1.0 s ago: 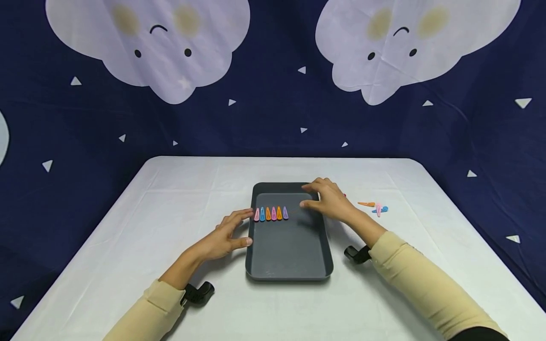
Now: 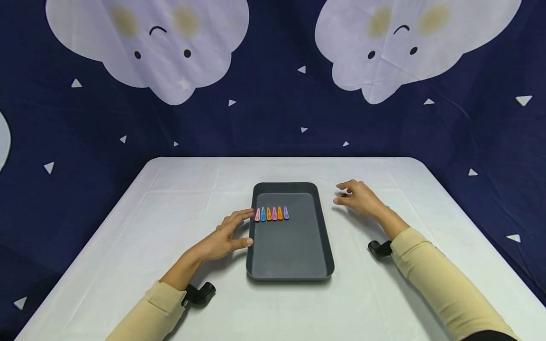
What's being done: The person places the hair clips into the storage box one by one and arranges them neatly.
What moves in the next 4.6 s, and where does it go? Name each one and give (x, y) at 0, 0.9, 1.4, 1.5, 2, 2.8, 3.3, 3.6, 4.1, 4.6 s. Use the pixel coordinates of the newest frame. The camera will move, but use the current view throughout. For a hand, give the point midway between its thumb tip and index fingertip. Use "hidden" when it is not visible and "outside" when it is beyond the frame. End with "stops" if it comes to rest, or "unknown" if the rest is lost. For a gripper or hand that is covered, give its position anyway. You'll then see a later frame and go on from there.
red hair clip: (343, 195) (342, 199) (341, 199) (341, 198) (341, 198) (341, 197) (340, 190) (333, 189) (312, 194) (298, 201)
right hand: (337, 193) (341, 203) (345, 198) (345, 197) (342, 198) (342, 198) (340, 192) (333, 190) (311, 195) (298, 203)

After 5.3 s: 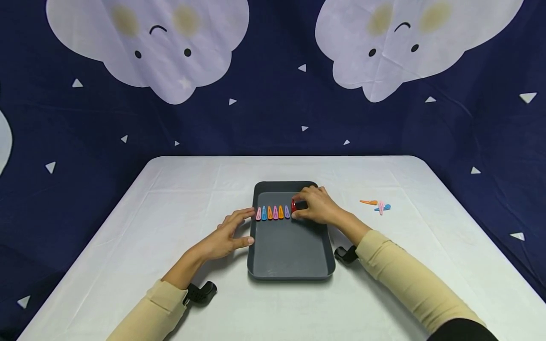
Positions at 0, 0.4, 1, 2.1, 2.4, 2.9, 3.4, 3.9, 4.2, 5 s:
right hand: (293, 208) (292, 210) (292, 212) (292, 211) (296, 204) (323, 195) (352, 196) (367, 200) (368, 203) (373, 201)

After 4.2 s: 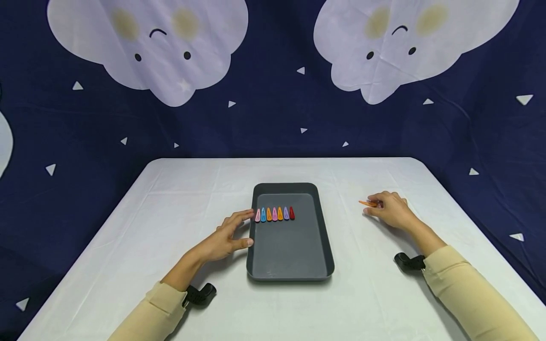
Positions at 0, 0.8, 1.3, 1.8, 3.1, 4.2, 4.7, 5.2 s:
orange hair clip: (367, 203) (367, 203) (367, 202) (367, 202) (324, 195) (299, 208) stops
right hand: (367, 204) (371, 202) (369, 202) (369, 202) (325, 195) (299, 208) (297, 212) (297, 213)

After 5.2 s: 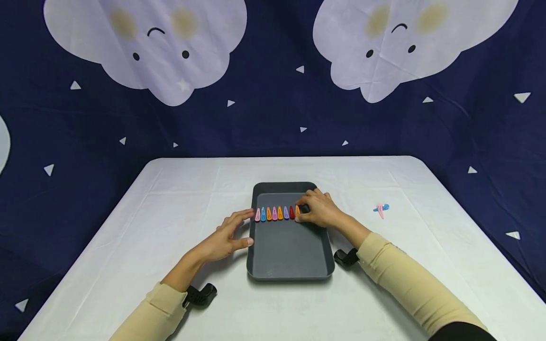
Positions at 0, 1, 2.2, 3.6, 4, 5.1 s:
right hand: (297, 212) (296, 212) (337, 196) (379, 213) (381, 217) (383, 213)

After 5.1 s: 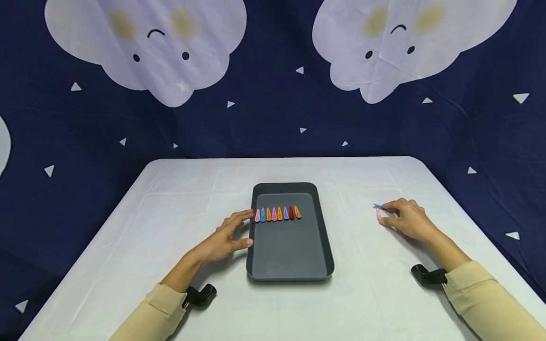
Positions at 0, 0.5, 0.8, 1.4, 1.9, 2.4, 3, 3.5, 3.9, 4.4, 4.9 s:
light pink hair clip: (379, 215) (378, 213) (378, 214) (377, 210) (378, 211) (377, 209) (364, 200) (343, 195) (323, 198) (310, 206) (305, 210)
right hand: (383, 214) (380, 212) (381, 214) (376, 210) (380, 211) (377, 210) (364, 200) (342, 196) (322, 199) (310, 206) (304, 210)

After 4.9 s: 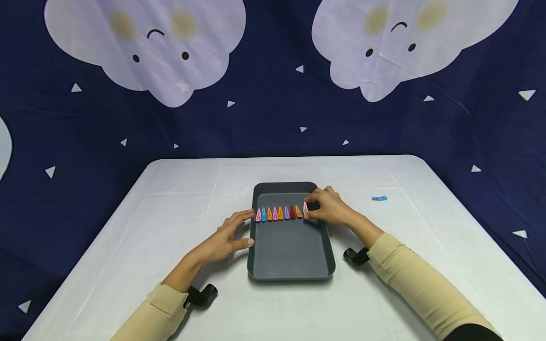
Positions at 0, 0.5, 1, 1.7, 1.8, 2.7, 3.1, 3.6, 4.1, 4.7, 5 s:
right hand: (305, 210) (304, 211) (303, 212) (311, 200) (318, 195) (369, 192) (374, 196) (379, 201) (378, 202) (379, 197) (378, 196)

